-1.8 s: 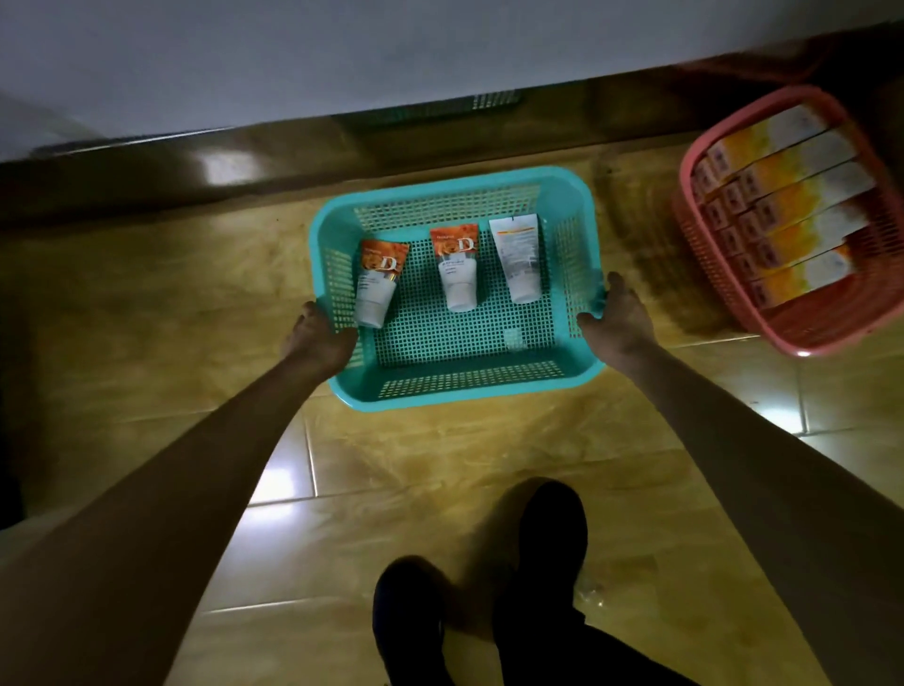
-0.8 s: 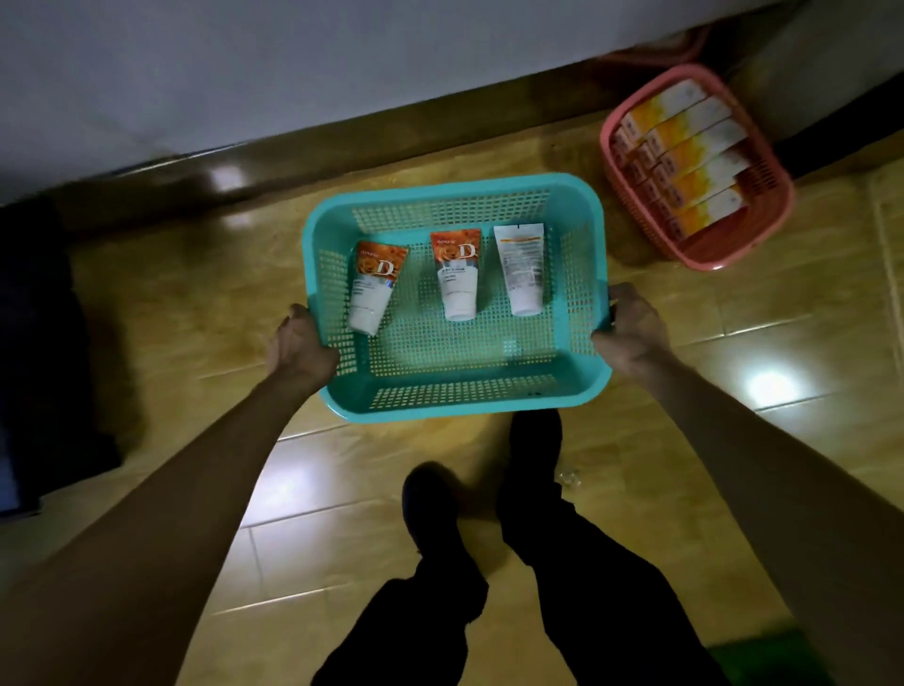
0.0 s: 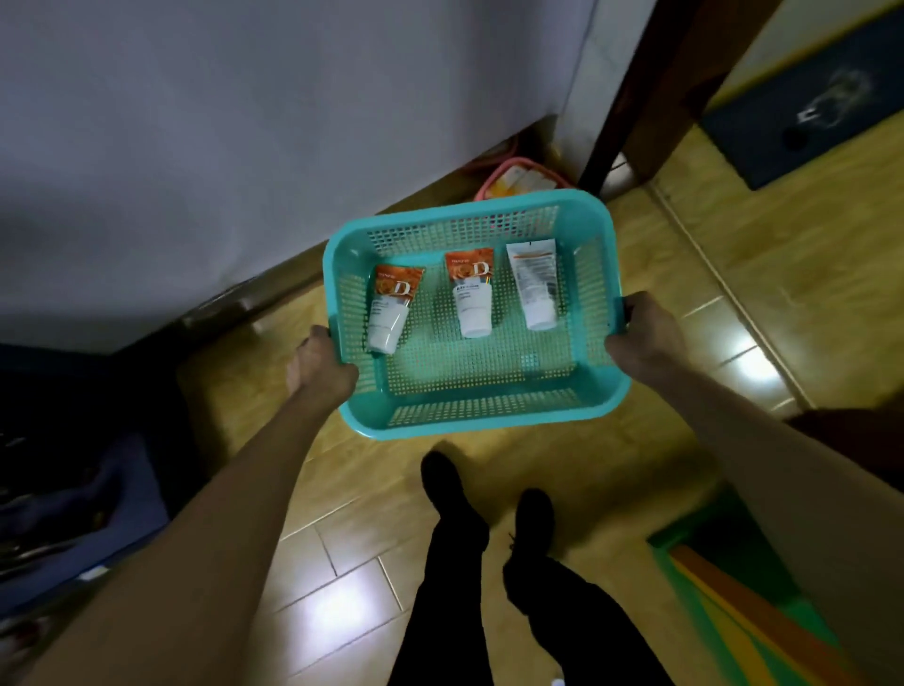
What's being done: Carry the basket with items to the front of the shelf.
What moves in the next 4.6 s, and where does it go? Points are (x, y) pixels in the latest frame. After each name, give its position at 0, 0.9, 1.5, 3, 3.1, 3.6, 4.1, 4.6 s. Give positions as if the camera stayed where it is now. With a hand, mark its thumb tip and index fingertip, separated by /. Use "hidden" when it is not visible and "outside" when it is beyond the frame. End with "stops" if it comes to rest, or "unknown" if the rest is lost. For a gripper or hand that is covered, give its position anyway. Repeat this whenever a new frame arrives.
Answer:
teal plastic basket: (477, 315) outside outside outside outside outside outside outside
left hand: (349, 366)/(336, 349) outside/(460, 631) outside outside outside outside outside outside
right hand: (622, 342)/(628, 315) outside outside outside outside outside outside outside

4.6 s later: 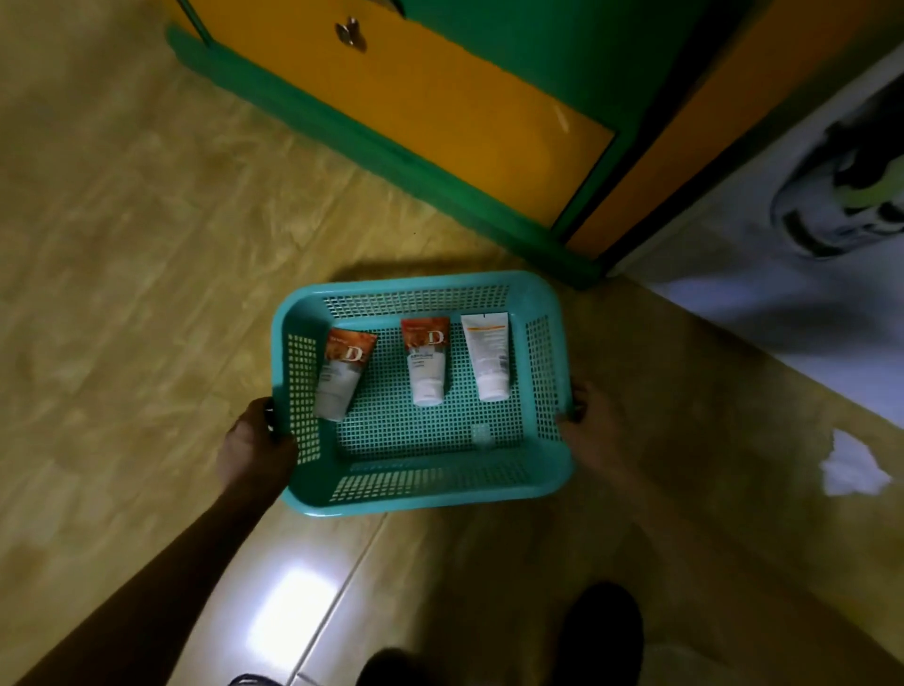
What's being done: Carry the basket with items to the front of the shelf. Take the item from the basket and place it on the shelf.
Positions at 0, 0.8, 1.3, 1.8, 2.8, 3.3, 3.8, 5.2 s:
orange and white tube: (427, 361) (426, 358) (429, 379) (494, 263) hidden hidden hidden hidden
orange and white tube: (487, 355) (487, 352) (498, 387) (703, 392) hidden hidden hidden hidden
left hand: (299, 430)/(282, 400) (449, 373)/(403, 366) (447, 403)/(417, 397) (502, 388)/(472, 345) unknown
right hand: (555, 421)/(559, 392) (472, 376)/(508, 362) (488, 406)/(501, 403) (708, 448)/(691, 445) unknown

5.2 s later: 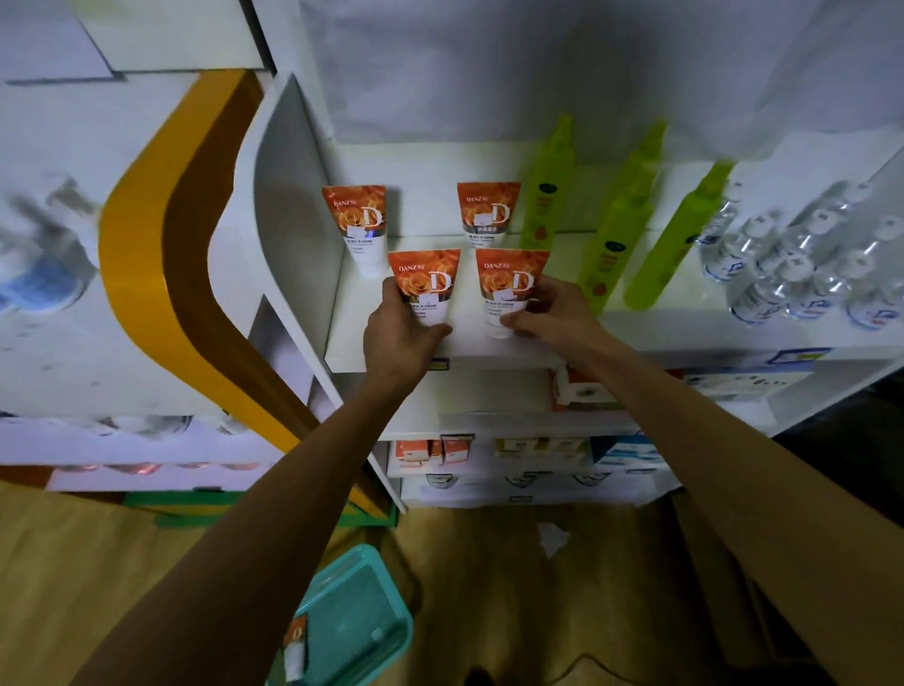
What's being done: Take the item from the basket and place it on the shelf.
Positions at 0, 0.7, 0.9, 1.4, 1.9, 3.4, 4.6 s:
orange and white tube: (295, 646) (295, 646) (295, 646) (295, 646) (295, 646) (289, 647) (366, 590)
left hand: (455, 324)/(415, 287) (442, 323)/(401, 287) (438, 325)/(398, 288) (439, 323)/(399, 289) (436, 332)/(380, 291) (286, 660)/(274, 664) (365, 623)/(351, 613)
right hand: (503, 320)/(504, 287) (499, 320)/(499, 288) (494, 320)/(494, 290) (492, 323)/(494, 294) (495, 332)/(534, 294) (351, 617)/(362, 607) (346, 588)/(353, 592)

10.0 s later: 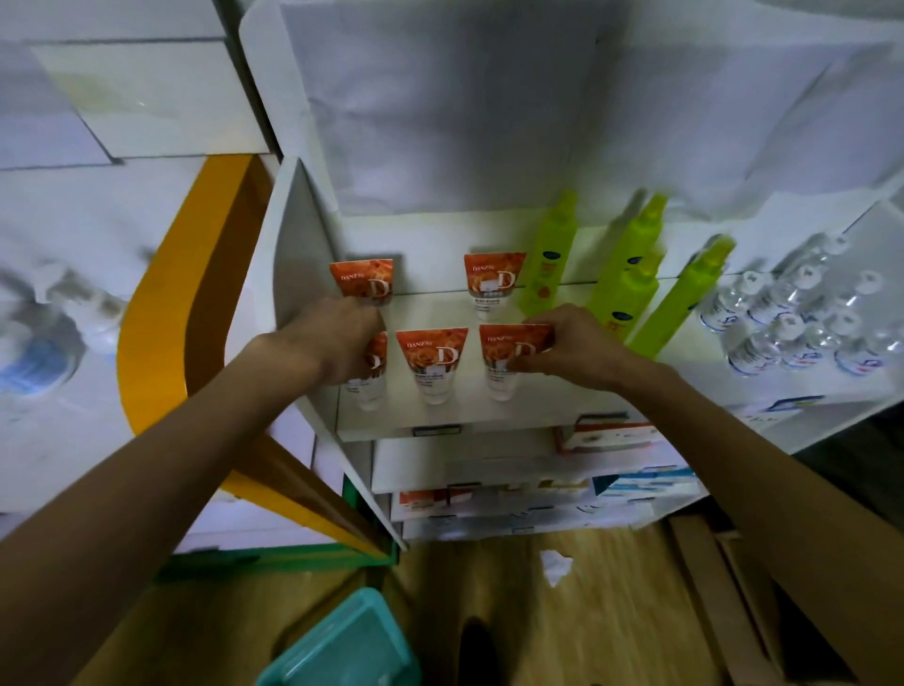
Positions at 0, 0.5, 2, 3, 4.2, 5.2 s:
orange and white tube: (434, 364) (434, 364) (461, 370) (445, 365) stops
left hand: (373, 367)/(371, 343) (373, 373)/(380, 341) (456, 366)/(446, 358) (445, 358)/(440, 354) (366, 278)/(368, 262) (378, 328)/(383, 302)
right hand: (509, 368)/(517, 358) (512, 370)/(511, 352) (515, 371)/(519, 357) (512, 360)/(517, 350) (485, 290)/(485, 269) (442, 300)/(441, 279)

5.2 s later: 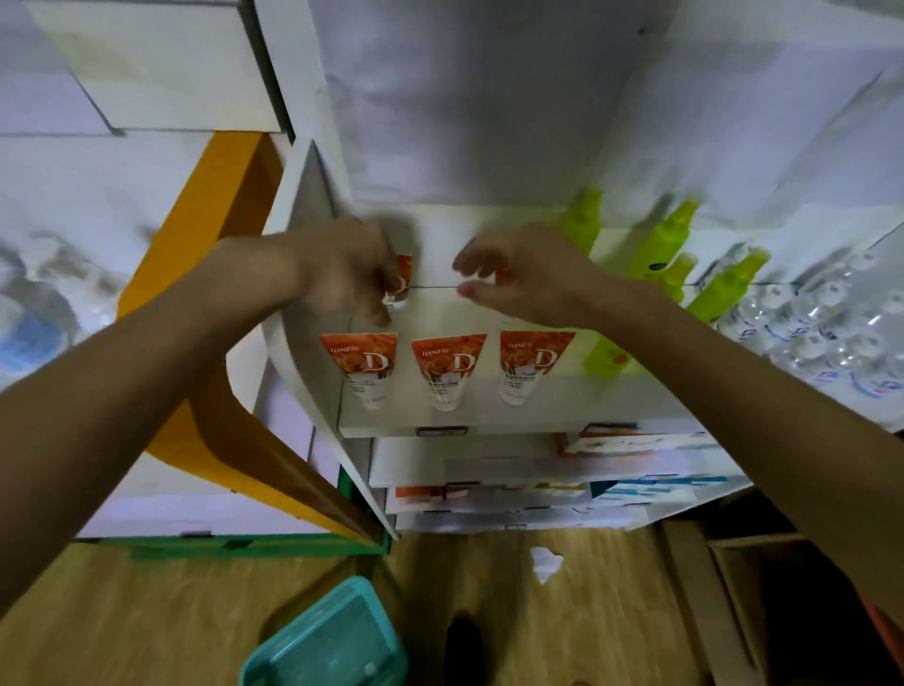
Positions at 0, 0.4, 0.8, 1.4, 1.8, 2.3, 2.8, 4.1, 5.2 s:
orange and white tube: (363, 368) (364, 376) (374, 378) (379, 375) (380, 375) (371, 364) (377, 361) (372, 363) (371, 365)
left hand: (388, 326)/(394, 297) (371, 361)/(374, 340) (381, 366)/(381, 348) (390, 375)/(394, 336) (431, 388)/(350, 318) (418, 394)/(334, 340) (405, 390)/(376, 353) (441, 401)/(430, 366) (404, 383)/(351, 361)
right hand: (458, 301)/(456, 277) (458, 365)/(483, 361) (465, 367)/(489, 365) (516, 366)/(511, 316) (534, 394)/(542, 341) (521, 389)/(525, 358) (517, 393)/(522, 361) (461, 405)/(467, 377) (504, 392)/(545, 357)

